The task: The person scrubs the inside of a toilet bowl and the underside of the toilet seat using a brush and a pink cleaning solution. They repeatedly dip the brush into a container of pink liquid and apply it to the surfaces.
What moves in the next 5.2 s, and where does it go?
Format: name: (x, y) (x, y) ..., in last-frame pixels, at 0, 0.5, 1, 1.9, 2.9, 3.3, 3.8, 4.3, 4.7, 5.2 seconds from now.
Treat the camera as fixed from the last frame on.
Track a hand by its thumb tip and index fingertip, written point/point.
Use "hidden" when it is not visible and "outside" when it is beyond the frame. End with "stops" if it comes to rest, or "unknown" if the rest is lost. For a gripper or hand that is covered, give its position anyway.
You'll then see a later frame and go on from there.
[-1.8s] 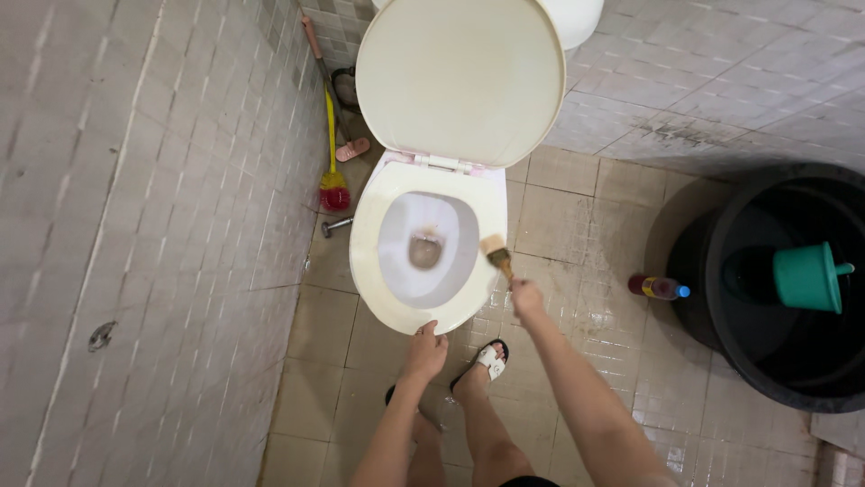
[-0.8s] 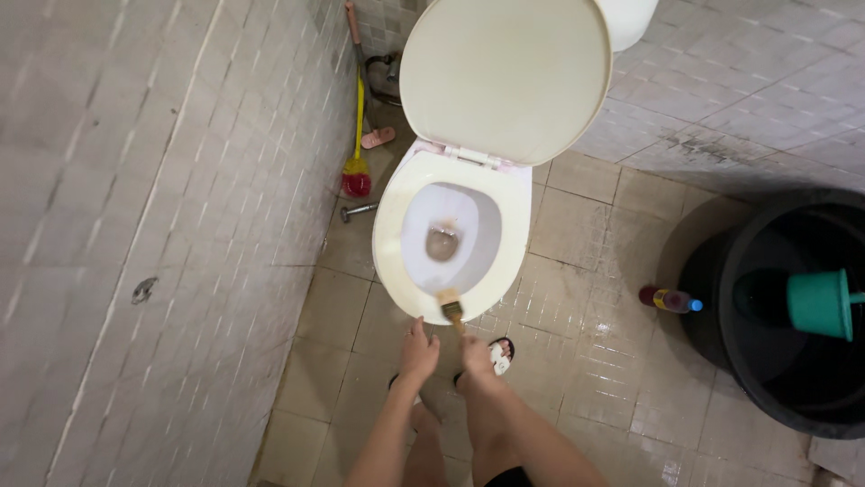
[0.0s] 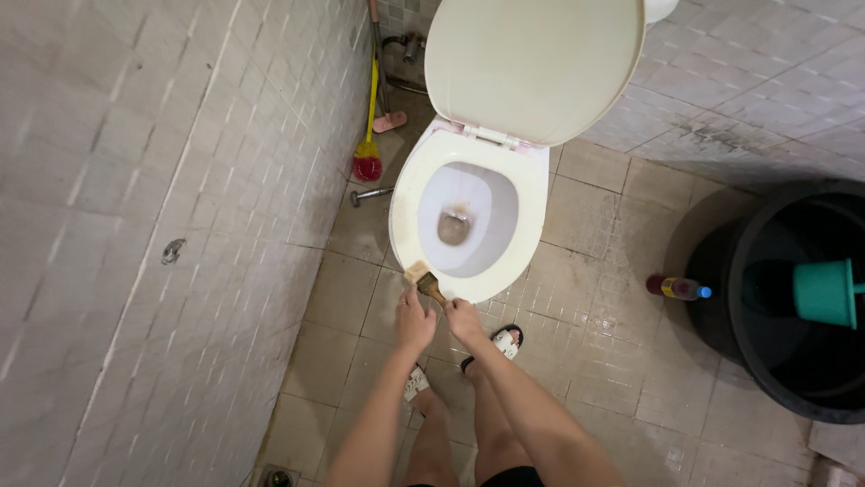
wooden-handled paintbrush: (428, 284) (501, 302) (521, 278) (709, 104) outside outside outside outside outside outside
left hand: (430, 307)/(411, 281) (435, 313)/(420, 294) (456, 313)/(443, 297) (622, 203)/(600, 171) (522, 116)/(498, 105) (529, 96)/(502, 90) (532, 99)/(509, 97) (521, 97)/(499, 96) (524, 92)/(503, 92) (538, 95)/(519, 91)
right hand: (448, 302)/(450, 312) (515, 325)/(514, 331) (535, 294)/(532, 309) (721, 166)/(739, 147) outside outside outside outside outside outside

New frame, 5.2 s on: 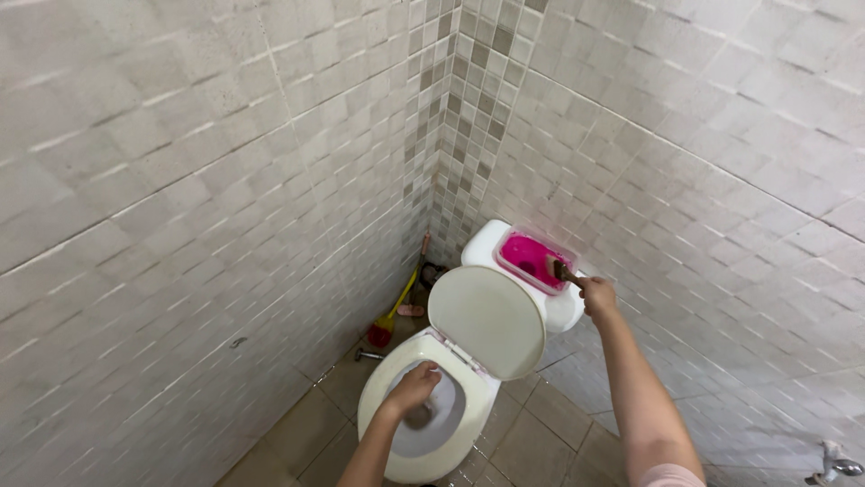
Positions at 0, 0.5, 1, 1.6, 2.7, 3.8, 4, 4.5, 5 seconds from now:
wooden-handled paintbrush: (564, 273) (560, 288) (473, 372) (384, 477) outside (347, 483) (376, 485) (385, 468) (343, 423)
left hand: (438, 374)/(436, 365) (430, 392)/(428, 384) (394, 431)/(398, 409) (334, 486)/(340, 466) (325, 484)/(334, 471) (317, 486)/(327, 473) (315, 484)/(325, 471) (313, 480)/(322, 470) (313, 473)/(323, 464)
right hand: (582, 275)/(577, 283) (581, 300)/(580, 308) (499, 393)/(493, 399) outside outside outside outside outside/(384, 486) (337, 443)/(344, 433)

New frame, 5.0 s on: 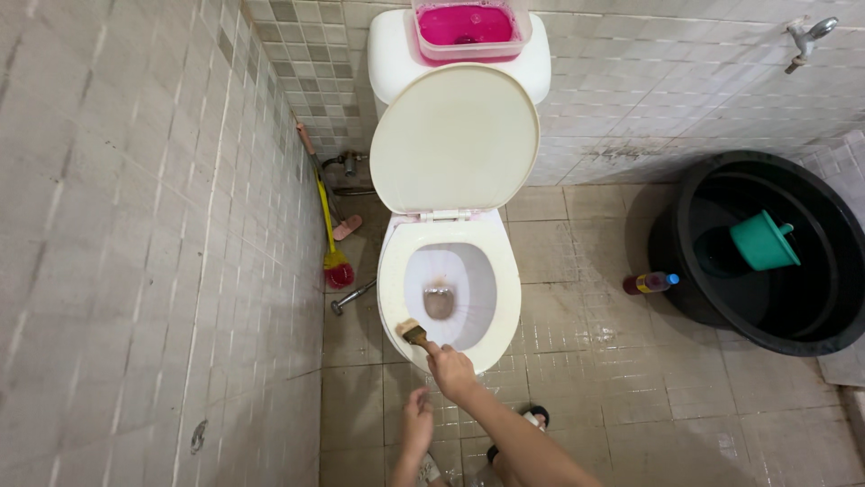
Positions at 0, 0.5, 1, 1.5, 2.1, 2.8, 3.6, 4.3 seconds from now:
wooden-handled paintbrush: (418, 337) (495, 346) (511, 349) (556, 309) (603, 257) (559, 147) (557, 17) outside
cream toilet seat ring: (449, 296) (449, 296) (448, 299) (460, 283) (469, 227) (462, 166) (463, 141) (463, 141)
left hand: (428, 400)/(427, 385) (425, 369)/(425, 371) (428, 361)/(431, 366) (424, 333)/(439, 334) (414, 207)/(441, 219) (426, 99)/(431, 112) (470, 124)/(454, 124) (482, 176)/(463, 166)
right hand: (431, 358)/(428, 344) (509, 372)/(508, 357) (524, 373)/(526, 361) (573, 344)/(573, 329) (618, 292)/(614, 279) (580, 165)/(577, 157) (584, 42)/(580, 36) (544, 10)/outside

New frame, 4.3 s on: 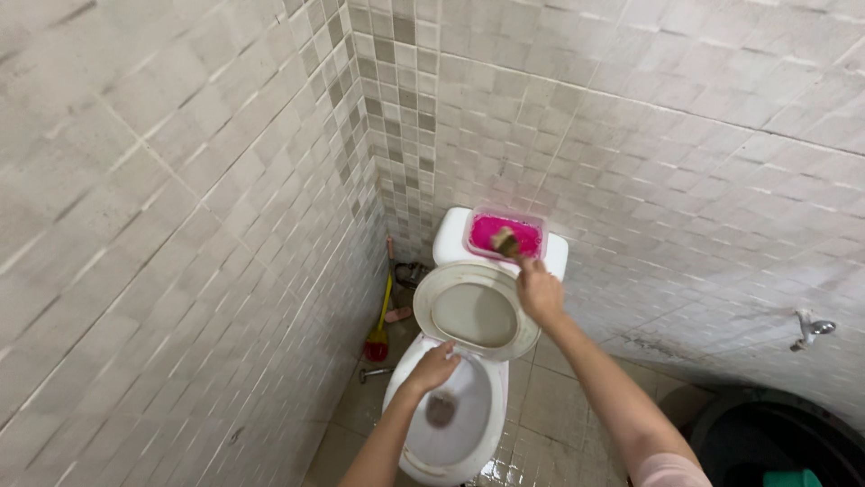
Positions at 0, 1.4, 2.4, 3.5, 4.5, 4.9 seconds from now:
wooden-handled paintbrush: (510, 248) (484, 290) (540, 347) (505, 306) (449, 288) (427, 301)
left hand: (456, 357)/(452, 342) (423, 403)/(421, 388) (432, 418)/(429, 403) (426, 410)/(426, 398) (366, 379)/(369, 369) (360, 386)/(365, 378)
right hand: (522, 275)/(522, 258) (504, 319)/(494, 298) (547, 366)/(544, 346) (514, 330)/(519, 318) (450, 318)/(458, 304) (439, 325)/(438, 306)

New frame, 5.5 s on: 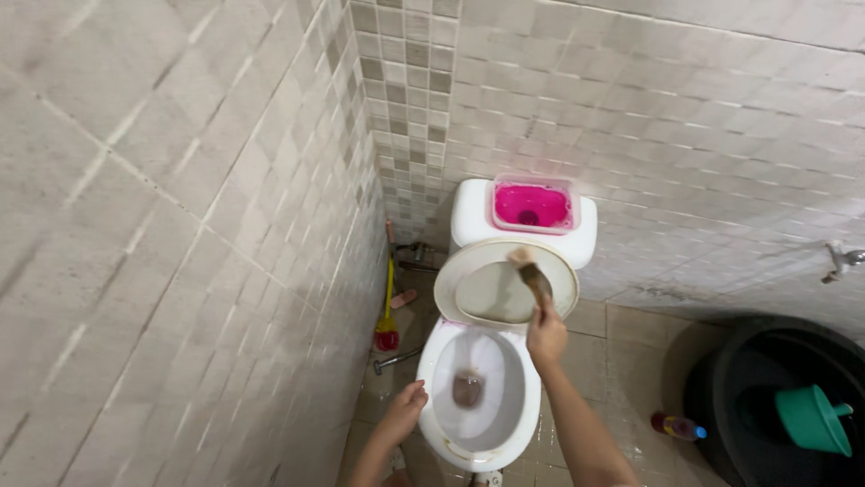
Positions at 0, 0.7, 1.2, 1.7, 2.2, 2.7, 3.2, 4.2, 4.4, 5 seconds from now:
wooden-handled paintbrush: (531, 276) (574, 319) (576, 297) (575, 297) (562, 281) (564, 285) (576, 297) (579, 298) (548, 275) (470, 282)
left hand: (426, 394)/(425, 381) (446, 402)/(444, 389) (449, 397)/(446, 385) (445, 399)/(442, 387) (451, 398)/(447, 387) (453, 401)/(448, 388) (470, 392)/(466, 376) (462, 392)/(459, 377) (456, 389)/(453, 375) (427, 386)/(427, 376)
right hand: (536, 307)/(545, 293) (570, 338)/(573, 333) (574, 325)/(576, 318) (572, 321)/(574, 314) (563, 306)/(568, 299) (563, 314)/(568, 305) (577, 323)/(581, 317) (573, 315)/(579, 309) (544, 304)/(551, 294) (473, 310)/(479, 297)

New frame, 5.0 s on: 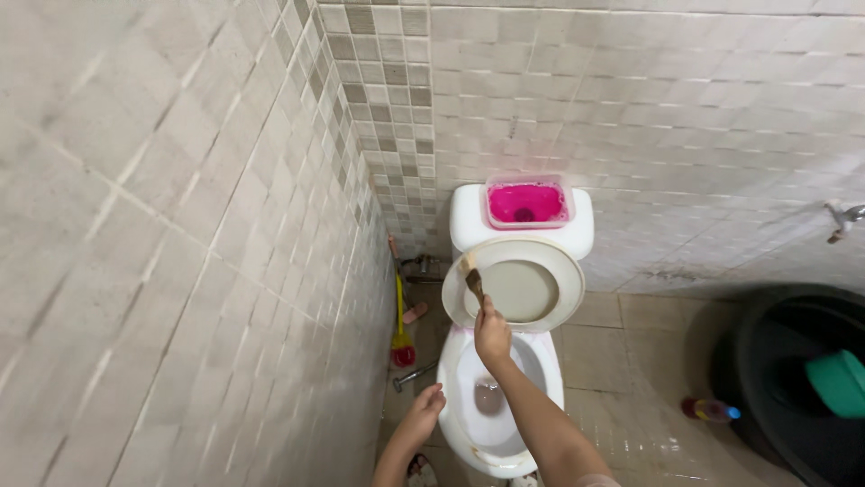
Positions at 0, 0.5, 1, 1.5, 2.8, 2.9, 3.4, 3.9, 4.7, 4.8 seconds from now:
wooden-handled paintbrush: (474, 281) (471, 293) (479, 325) (482, 273) (577, 278) (588, 289) (590, 305) (601, 294) (610, 297) (597, 299)
left hand: (444, 393)/(443, 383) (435, 396)/(435, 384) (430, 394)/(431, 384) (428, 388)/(430, 376) (476, 414)/(472, 400) (486, 413)/(480, 399) (501, 423)/(494, 409) (501, 425)/(493, 411) (513, 414)/(505, 400) (519, 410)/(509, 396)
right hand: (481, 310)/(486, 295) (497, 322)/(488, 300) (489, 328)/(481, 314) (502, 297)/(498, 280) (602, 306)/(595, 286) (613, 312)/(606, 294) (624, 331)/(607, 310) (627, 303)/(617, 293) (642, 307)/(622, 294) (626, 304)/(610, 295)

